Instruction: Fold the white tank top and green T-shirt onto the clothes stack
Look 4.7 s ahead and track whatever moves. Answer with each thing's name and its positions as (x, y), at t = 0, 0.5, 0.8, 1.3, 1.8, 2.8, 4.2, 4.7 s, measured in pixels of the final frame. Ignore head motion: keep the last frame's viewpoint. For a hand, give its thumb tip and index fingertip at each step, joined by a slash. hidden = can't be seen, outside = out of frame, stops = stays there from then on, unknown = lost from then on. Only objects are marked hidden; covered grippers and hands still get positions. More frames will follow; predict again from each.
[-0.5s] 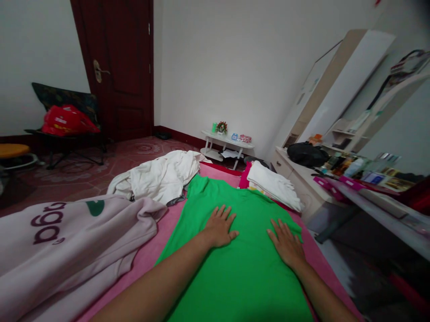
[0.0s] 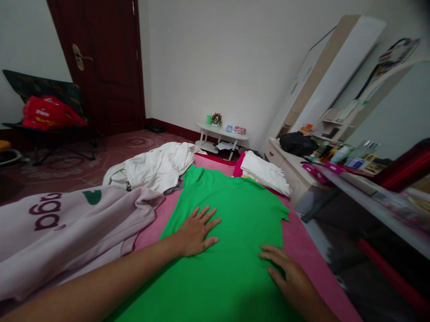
green T-shirt: (225, 241) (227, 238) (226, 239) (216, 229) (217, 228) (217, 227) (221, 241) (233, 240)
left hand: (218, 241)/(222, 220) (215, 292)/(229, 247) (212, 250)/(220, 236) (191, 185)/(185, 180) (183, 167)/(181, 167) (183, 172)/(187, 165) (142, 311)/(146, 288) outside/(182, 306)

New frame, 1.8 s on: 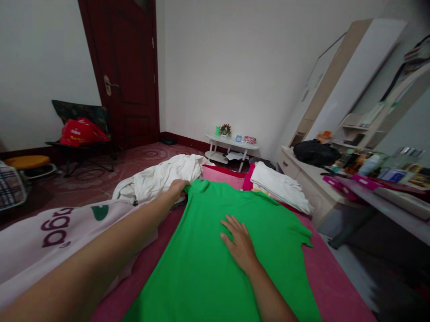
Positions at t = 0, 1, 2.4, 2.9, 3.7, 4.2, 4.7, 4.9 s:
green T-shirt: (225, 250) (225, 249) (228, 269) (242, 272) (249, 247) (247, 247) (249, 265) (250, 273)
left hand: (190, 180)/(187, 181) (190, 185)/(194, 178) outside outside (240, 229)/(238, 212) (243, 231)/(240, 216) (243, 236)/(239, 218) (243, 240)/(239, 221)
right hand: (223, 234)/(220, 223) (224, 234)/(221, 223) (221, 219)/(225, 205) (232, 193)/(233, 191) (241, 204)/(241, 193) (244, 200)/(244, 191) (240, 208)/(244, 200) (246, 221)/(250, 210)

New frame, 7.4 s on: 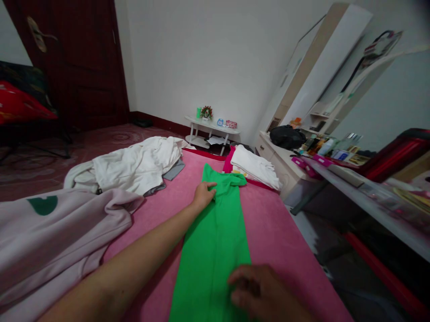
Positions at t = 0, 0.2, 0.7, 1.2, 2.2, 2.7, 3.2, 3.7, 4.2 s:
green T-shirt: (218, 234) (220, 230) (222, 223) (220, 221) (218, 222) (221, 224) (220, 220) (219, 232) (217, 254)
left hand: (215, 191)/(216, 184) (214, 194)/(221, 188) (229, 204)/(230, 188) (223, 189)/(220, 181) (208, 184)/(206, 172) (220, 191)/(223, 186) (217, 195)/(219, 189) (212, 197)/(214, 195) (188, 231)/(204, 228)
right hand: (234, 297)/(231, 289) (240, 213)/(238, 211) (237, 183)/(238, 176) (234, 174)/(233, 171) (216, 183)/(219, 176) (240, 182)/(238, 181) (224, 179)/(223, 172) (226, 186)/(224, 179) (247, 236)/(235, 224)

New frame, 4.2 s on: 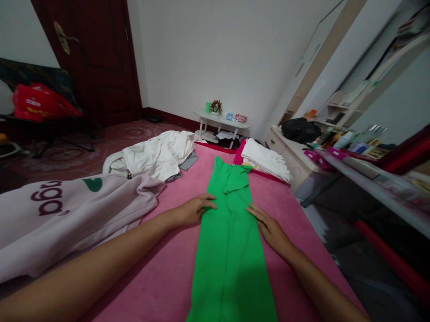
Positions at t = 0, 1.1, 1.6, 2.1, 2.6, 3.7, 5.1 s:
green T-shirt: (230, 233) (230, 216) (228, 215) (228, 212) (227, 216) (227, 214) (233, 220)
right hand: (257, 219)/(246, 209) (246, 195)/(244, 194) (246, 192)/(253, 183) (250, 186)/(248, 178) (231, 191)/(232, 180) (245, 194)/(251, 185) (239, 186)/(240, 180)

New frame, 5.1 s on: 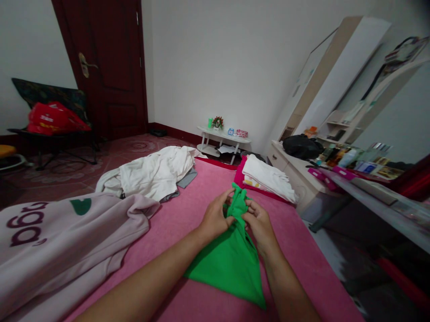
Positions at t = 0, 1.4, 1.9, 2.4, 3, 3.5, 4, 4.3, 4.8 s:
green T-shirt: (232, 253) (239, 240) (237, 220) (248, 224) (274, 159) (270, 177) stops
left hand: (232, 218)/(234, 189) (204, 231)/(209, 233) (266, 306)/(277, 280) (226, 217)/(230, 222) (225, 220)/(229, 225) (226, 223)/(231, 226) (224, 228)/(229, 230) (197, 197)/(199, 188) (132, 169)/(125, 167)

